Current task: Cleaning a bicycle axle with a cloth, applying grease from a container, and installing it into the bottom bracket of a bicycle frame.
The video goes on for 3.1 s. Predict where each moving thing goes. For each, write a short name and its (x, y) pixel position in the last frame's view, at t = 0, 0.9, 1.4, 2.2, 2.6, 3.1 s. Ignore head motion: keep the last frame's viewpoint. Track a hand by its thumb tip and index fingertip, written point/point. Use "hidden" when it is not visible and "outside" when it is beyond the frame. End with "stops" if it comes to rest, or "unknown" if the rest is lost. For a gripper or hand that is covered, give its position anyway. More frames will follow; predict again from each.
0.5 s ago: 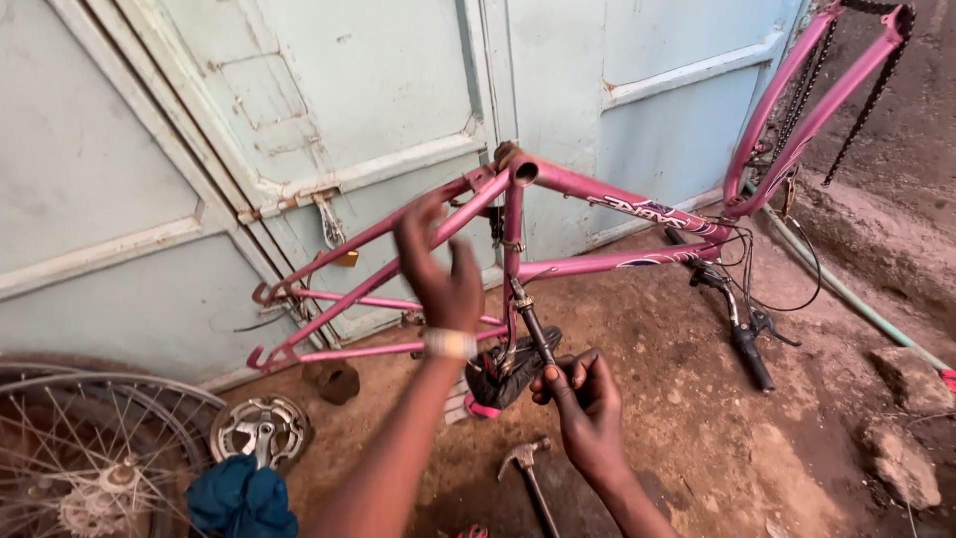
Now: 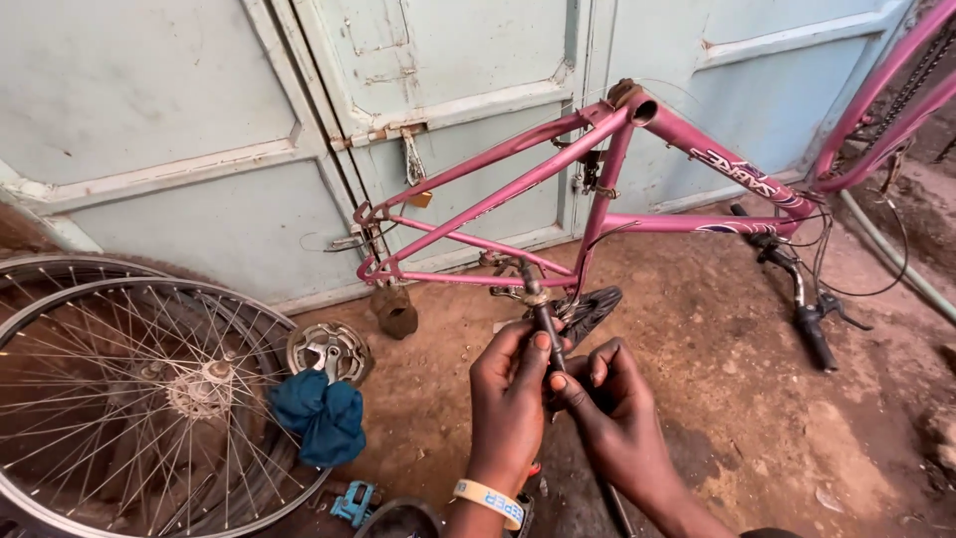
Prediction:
dark metal bicycle axle: (544, 320) (566, 320) (569, 318) (564, 320) (571, 319) (562, 320)
greasy ball bearing ring: (536, 299) (567, 315) (571, 315) (572, 313) (587, 306) (642, 279)
left hand: (544, 336)/(560, 329) (548, 348)/(563, 335) (552, 350)/(565, 348) (550, 353)/(561, 351) (549, 359)/(560, 354) (552, 350)/(561, 356)
right hand: (559, 381)/(597, 386) (575, 339)/(596, 293) (581, 332)/(603, 294) (584, 331)/(607, 298) (595, 319)/(617, 295) (649, 302)/(683, 278)

